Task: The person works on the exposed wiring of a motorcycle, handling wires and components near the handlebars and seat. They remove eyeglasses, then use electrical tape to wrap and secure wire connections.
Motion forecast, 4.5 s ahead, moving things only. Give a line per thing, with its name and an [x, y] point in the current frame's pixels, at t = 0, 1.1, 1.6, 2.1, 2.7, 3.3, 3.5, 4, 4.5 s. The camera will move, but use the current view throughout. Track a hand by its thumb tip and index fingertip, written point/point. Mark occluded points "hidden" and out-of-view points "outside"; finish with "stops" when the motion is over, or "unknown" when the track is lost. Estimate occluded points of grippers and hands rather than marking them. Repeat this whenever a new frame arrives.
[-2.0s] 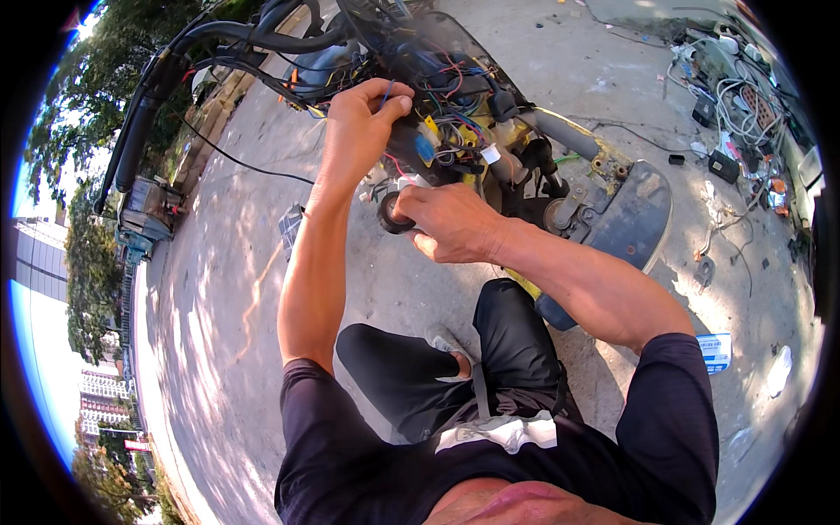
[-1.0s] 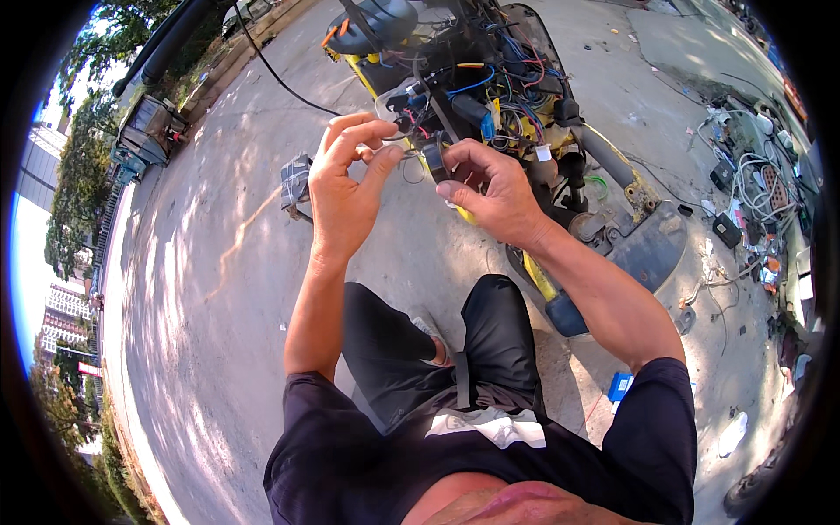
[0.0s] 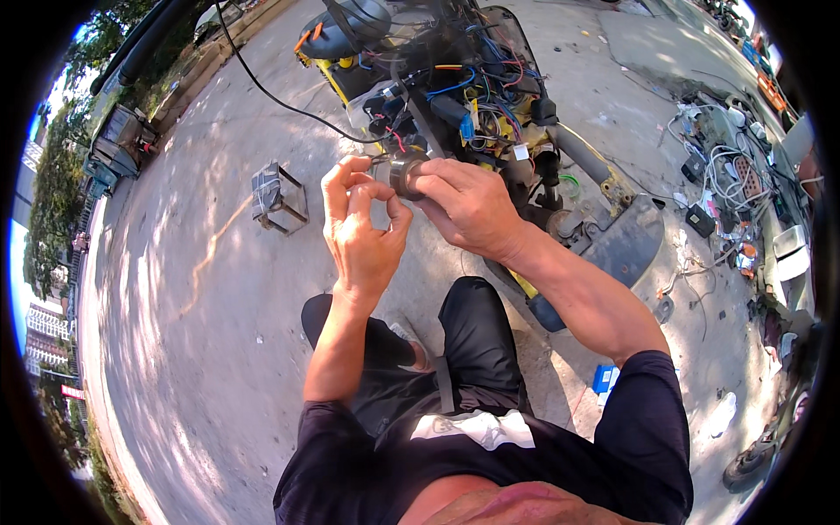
black electrical tape roll: [408, 177] [408, 179] [407, 185] [415, 188] [404, 182] [408, 175] [407, 186] [447, 200] [616, 220]
short strip of black tape: hidden hidden hidden hidden hidden hidden hidden [428, 296] [415, 132]
left hand: [388, 201]/[384, 195] [391, 203]/[388, 194] [387, 235]/[393, 232] [412, 226]/[379, 221] [400, 211]/[397, 199] [400, 209]/[396, 201] [395, 216]/[397, 207] [427, 263]/[440, 272] [433, 140]/[427, 120]
right hand: [422, 202]/[420, 186] [423, 207]/[419, 186] [415, 211]/[417, 189] [414, 205]/[418, 186] [411, 206]/[412, 187] [415, 201]/[420, 186] [410, 209]/[419, 197] [473, 181]/[458, 190] [612, 239]/[620, 227]

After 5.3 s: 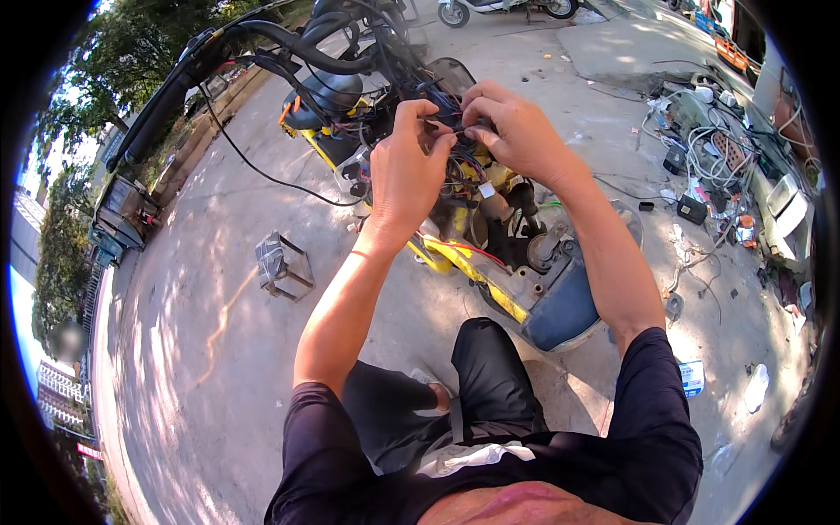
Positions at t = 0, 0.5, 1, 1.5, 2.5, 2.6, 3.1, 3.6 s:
left hand: [447, 139]/[429, 113] [453, 147]/[427, 115] [441, 140]/[426, 118] [439, 138]/[418, 115] [453, 117]/[435, 94] [457, 118]/[438, 93] [453, 119]/[434, 91] [447, 122]/[429, 96]
right hand: [472, 134]/[470, 123] [475, 136]/[465, 121] [483, 126]/[470, 111] [467, 137]/[463, 126] [473, 124]/[470, 119] [475, 121]/[472, 118] [479, 116]/[471, 118] [478, 114]/[470, 115]

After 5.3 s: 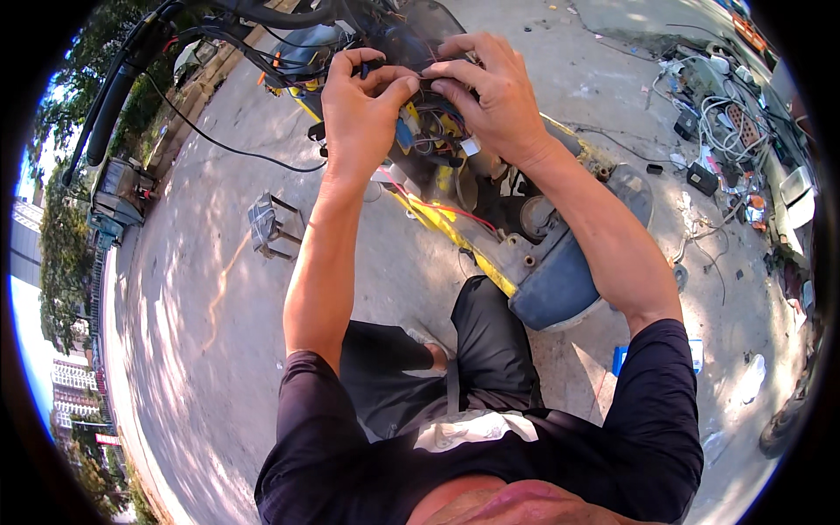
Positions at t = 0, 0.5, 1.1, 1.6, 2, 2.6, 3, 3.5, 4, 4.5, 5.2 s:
short strip of black tape: [423, 80] [430, 77] [424, 76] [420, 81] [411, 78] [411, 80] [403, 71] [418, 69] [423, 66] [427, 63] [430, 65]
left hand: [415, 80]/[381, 56] [423, 85]/[407, 50] [421, 81]/[390, 55] [412, 90]/[402, 67] [400, 84]/[370, 60] [411, 90]/[378, 55] [379, 71]/[385, 58] [405, 72]/[409, 60] [417, 75]/[420, 57] [425, 71]/[419, 48] [427, 69]/[425, 64]
right hand: [441, 87]/[435, 75] [445, 81]/[439, 72] [436, 88]/[429, 76] [435, 89]/[428, 73] [433, 88]/[428, 68] [424, 90]/[419, 81] [425, 83]/[422, 71] [431, 76]/[427, 63] [433, 71]/[429, 61] stops

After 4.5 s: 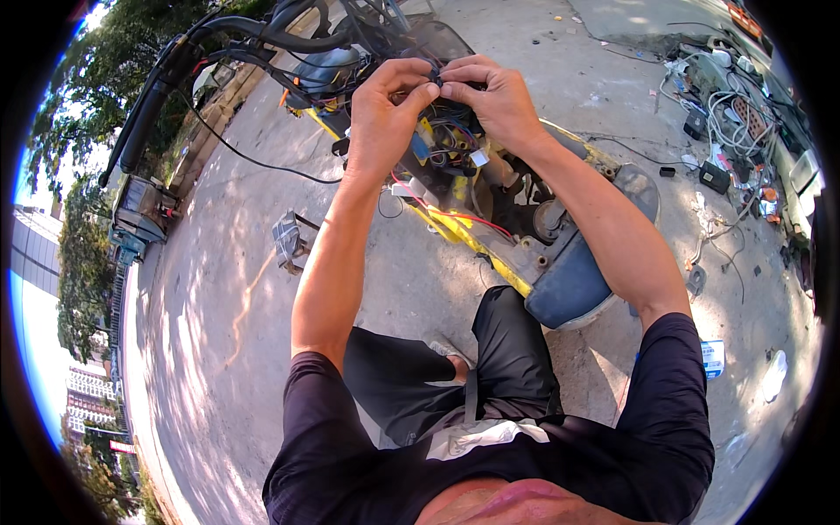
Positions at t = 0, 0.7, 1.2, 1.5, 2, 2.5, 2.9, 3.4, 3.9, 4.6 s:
short strip of black tape: [437, 81] [440, 83] [435, 89] [436, 90] [439, 88] [434, 88] [427, 87] [433, 93] [430, 96] [426, 97]
left hand: [435, 88]/[429, 68] [438, 86]/[436, 82] [427, 92]/[429, 79] [428, 90]/[426, 77] [431, 94]/[423, 86] [433, 99]/[426, 90] [421, 95]/[418, 87] [416, 102]/[424, 94] [428, 102]/[428, 92] [417, 90]/[402, 94]

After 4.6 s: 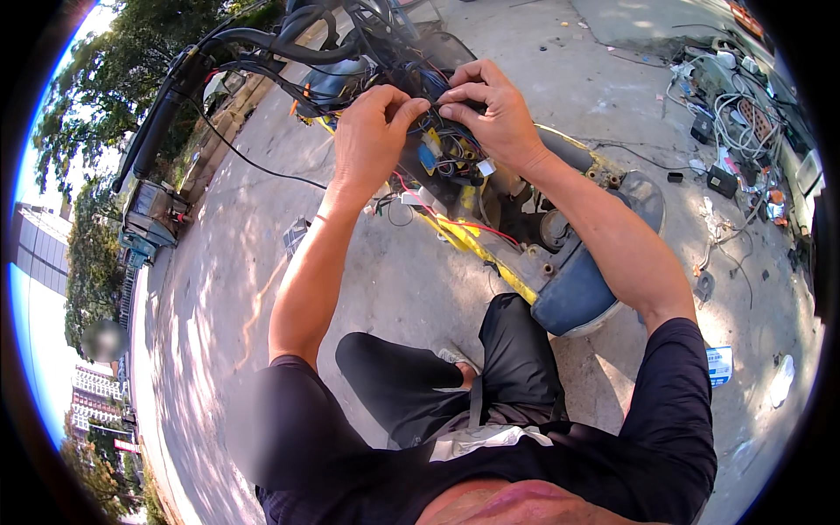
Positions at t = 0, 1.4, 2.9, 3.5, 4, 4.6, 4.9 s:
thin red wire: [438, 102] [446, 100] [448, 90] [447, 89] [464, 87] [472, 85] [471, 82]
left hand: [424, 100]/[409, 104] [433, 111]/[437, 101] [429, 96]/[422, 90] [433, 105]/[425, 104] [452, 100]/[444, 84] [462, 89]/[457, 80] [454, 86]/[454, 78]
right hand: [446, 113]/[445, 101] [448, 113]/[447, 100] [485, 74]/[473, 55] [501, 67]/[487, 68] [487, 93]/[485, 90] [485, 79]/[477, 84] [486, 83]/[482, 86]

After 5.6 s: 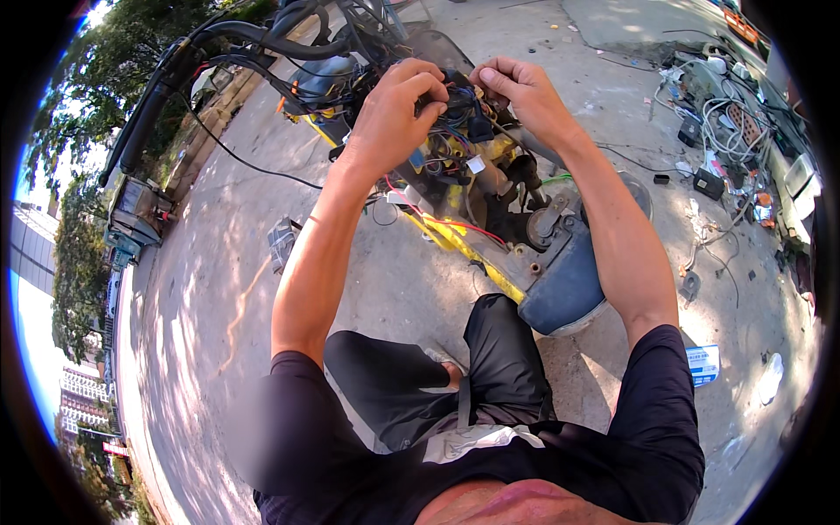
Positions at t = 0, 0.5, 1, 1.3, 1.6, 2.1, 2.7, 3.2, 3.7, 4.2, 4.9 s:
black electrical tape roll: hidden hidden [589, 215] [597, 212] [586, 217] [364, 216] [387, 188] [388, 198] [457, 234] [466, 231] [395, 182]
thin red wire: [453, 84] [448, 86] [434, 87] stops
left hand: [442, 105]/[441, 94] [431, 106]/[430, 92] [502, 199]/[506, 183] [590, 240]/[599, 209] [588, 242]/[585, 222] [382, 235]/[344, 198] [390, 211]/[363, 171] [384, 215]/[357, 176] [452, 252]/[436, 202] [464, 246]/[448, 198] [420, 198]/[375, 162]
right hand: [480, 71]/[470, 82] [474, 80]/[466, 85] [535, 23]/[524, 27] [666, 1]/outside [597, 3]/[568, 9] [414, 232]/[398, 209] [406, 221]/[401, 197] [405, 226]/[406, 207] [485, 92]/[477, 84] [500, 78]/[481, 78] [434, 199]/[413, 165]

